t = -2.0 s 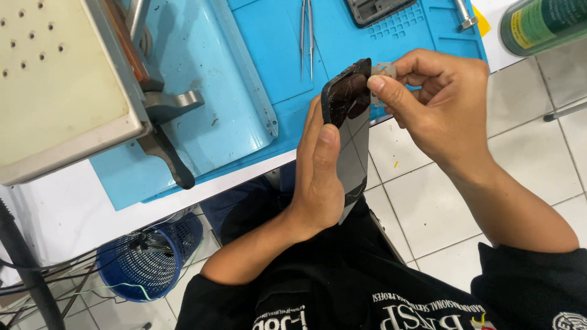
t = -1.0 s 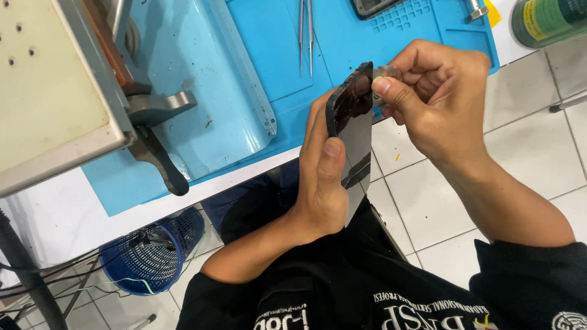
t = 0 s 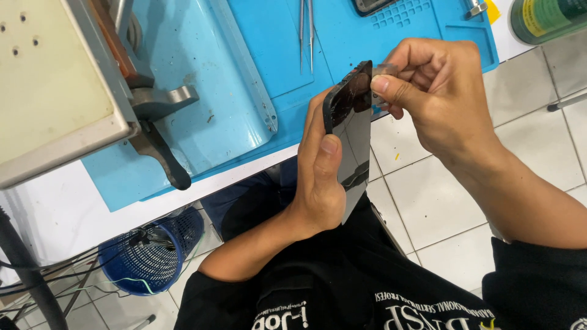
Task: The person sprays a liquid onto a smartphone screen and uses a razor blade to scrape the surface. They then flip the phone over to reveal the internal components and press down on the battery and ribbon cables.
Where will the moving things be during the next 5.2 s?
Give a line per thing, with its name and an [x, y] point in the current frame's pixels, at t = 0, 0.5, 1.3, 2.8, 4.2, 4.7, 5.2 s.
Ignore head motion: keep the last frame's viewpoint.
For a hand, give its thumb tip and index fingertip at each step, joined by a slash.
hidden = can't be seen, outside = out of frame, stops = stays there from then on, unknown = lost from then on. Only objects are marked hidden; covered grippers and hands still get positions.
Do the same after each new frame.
left hand: [327, 136]/[355, 84] [324, 126]/[346, 82] [321, 128]/[337, 79] [318, 125]/[345, 78] [317, 125]/[349, 78] [319, 127]/[340, 74] [318, 131]/[331, 80]

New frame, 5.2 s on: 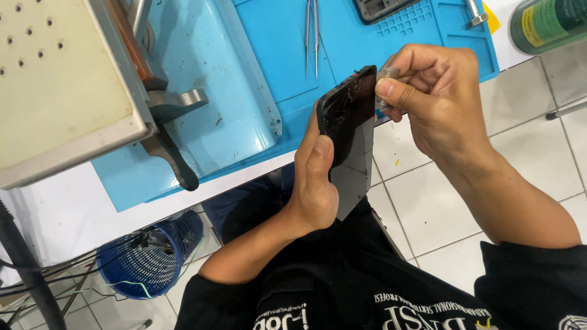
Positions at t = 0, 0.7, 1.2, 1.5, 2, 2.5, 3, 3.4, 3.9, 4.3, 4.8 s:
black smartphone with cracked screen: [349, 141] [349, 140] [349, 140] [349, 139] [348, 139] [347, 139] [352, 139] [373, 136] [350, 153] [350, 186] [297, 186]
metal razor blade: [385, 88] [384, 88] [384, 88] [384, 88] [384, 88] [384, 87] [388, 83] [398, 80] [408, 73] hidden hidden
left hand: [325, 135]/[336, 85] [324, 132]/[353, 87] [325, 131]/[354, 87] [322, 131]/[356, 84] [323, 131]/[354, 87] [323, 132]/[352, 88] [327, 133]/[359, 81] [362, 149]/[367, 78] [300, 118]/[369, 91] [288, 141]/[335, 126] [156, 131]/[338, 184]
right hand: [373, 83]/[386, 90] [375, 84]/[388, 90] [375, 84]/[389, 88] [376, 84]/[388, 90] [375, 85]/[388, 90] [375, 86]/[387, 89] [379, 76]/[390, 88] [393, 79]/[398, 92] [400, 80]/[396, 74] [416, 59]/[396, 38] [390, 242]/[267, 261]

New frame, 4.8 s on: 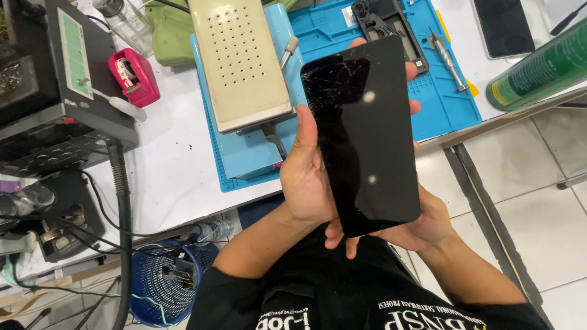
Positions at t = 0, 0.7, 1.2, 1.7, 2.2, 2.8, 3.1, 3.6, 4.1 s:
black smartphone with cracked screen: [364, 138] [364, 157] [327, 67] [254, 43] [232, 39] [243, 51] [246, 48] [225, 55] [227, 39]
left hand: [302, 108]/[388, 128] [283, 119]/[360, 112] [28, 193]/[56, 80] [72, 194]/[60, 122] [77, 196]/[64, 131] [93, 181]/[83, 115] [87, 165]/[79, 103] [161, 66]/[195, 48] [166, 56]/[206, 40]
right hand: [411, 173]/[337, 194] [383, 232]/[333, 133] [321, 128]/[312, 89] [263, 86]/[299, 91] [238, 92]/[293, 102] [231, 94]/[294, 117] [220, 109]/[322, 97] [232, 42]/[217, 27] outside

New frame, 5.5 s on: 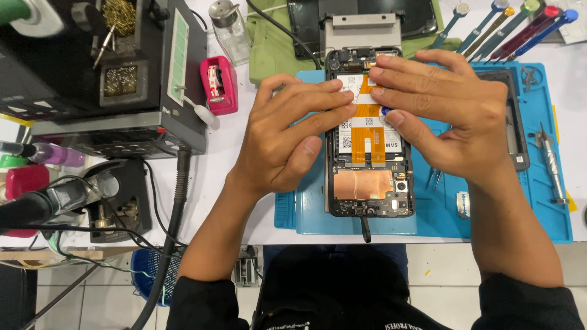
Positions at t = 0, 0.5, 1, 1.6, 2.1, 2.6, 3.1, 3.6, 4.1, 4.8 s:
left hand: [314, 138]/[353, 111] [311, 140]/[353, 110] [310, 143]/[352, 110] [309, 146]/[351, 111] stops

